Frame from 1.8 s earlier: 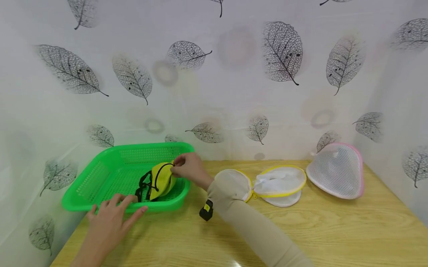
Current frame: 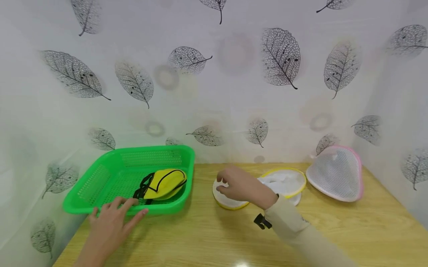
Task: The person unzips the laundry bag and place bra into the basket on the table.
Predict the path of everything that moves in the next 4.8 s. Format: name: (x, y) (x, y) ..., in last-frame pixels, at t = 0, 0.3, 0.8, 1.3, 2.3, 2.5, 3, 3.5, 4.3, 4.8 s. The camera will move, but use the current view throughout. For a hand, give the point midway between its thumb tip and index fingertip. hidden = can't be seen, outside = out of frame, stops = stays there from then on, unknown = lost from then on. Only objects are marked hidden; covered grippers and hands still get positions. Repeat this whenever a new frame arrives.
white mesh laundry bag with yellow trim: (267, 185) (267, 185) (264, 187) (264, 186) (237, 176) stops
right hand: (217, 187) (235, 192) (252, 198) (253, 202) (221, 194) (220, 191) (221, 188) (242, 178) (336, 149) (344, 164)

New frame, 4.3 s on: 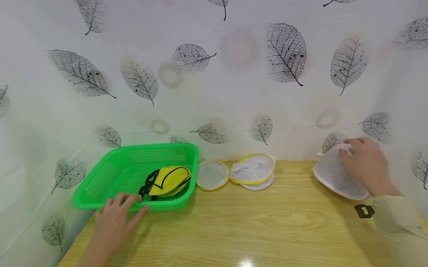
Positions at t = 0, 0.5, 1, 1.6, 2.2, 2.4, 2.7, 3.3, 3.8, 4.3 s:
white mesh laundry bag with pink trim: (343, 171) (341, 172) (335, 181) (310, 196) (298, 187) (295, 189) (287, 198) (285, 198) (277, 210) (249, 209)
left hand: (145, 205) (146, 205) (146, 205) (146, 205) (145, 206) (144, 206) (144, 206) (145, 206) (145, 206) (176, 211)
right hand: (343, 147) (351, 162) (338, 175) (311, 184) (308, 168) (306, 167) (296, 170) (288, 186) (284, 207) (257, 200)

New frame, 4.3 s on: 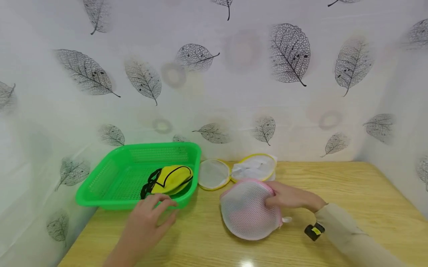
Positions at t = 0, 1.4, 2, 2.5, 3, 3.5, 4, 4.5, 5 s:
white mesh laundry bag with pink trim: (251, 209) (243, 208) (239, 206) stops
left hand: (178, 210) (245, 211) (247, 211) (251, 216) stops
right hand: (259, 200) (253, 198) (263, 219) (264, 222) (267, 223) (268, 221) (268, 221) (268, 219) (272, 217)

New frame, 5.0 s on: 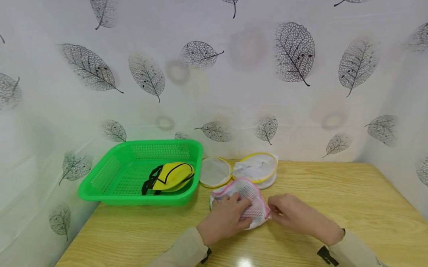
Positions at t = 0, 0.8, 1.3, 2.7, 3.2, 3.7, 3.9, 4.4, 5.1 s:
right hand: (273, 215) (262, 224) (262, 221) (266, 217) (267, 215) (268, 214) (268, 214) (269, 212) (268, 210)

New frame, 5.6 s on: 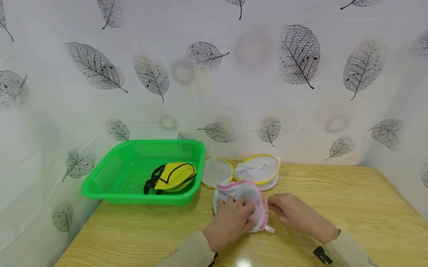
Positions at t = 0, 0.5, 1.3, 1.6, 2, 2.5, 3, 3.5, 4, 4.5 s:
white mesh laundry bag with pink trim: (241, 205) (241, 206) (241, 206) (241, 206) (241, 206) (241, 206) (241, 204) (244, 197) stops
right hand: (270, 211) (269, 210) (268, 208) (267, 208) (267, 208) (268, 205) (265, 207) (263, 219) (264, 223) (267, 222)

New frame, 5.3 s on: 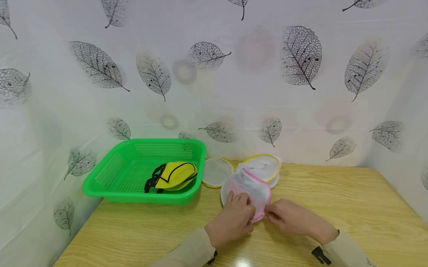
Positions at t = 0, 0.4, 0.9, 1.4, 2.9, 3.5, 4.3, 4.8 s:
right hand: (268, 220) (271, 217) (271, 221) (265, 230) (269, 224) (269, 222) (269, 220) (273, 219)

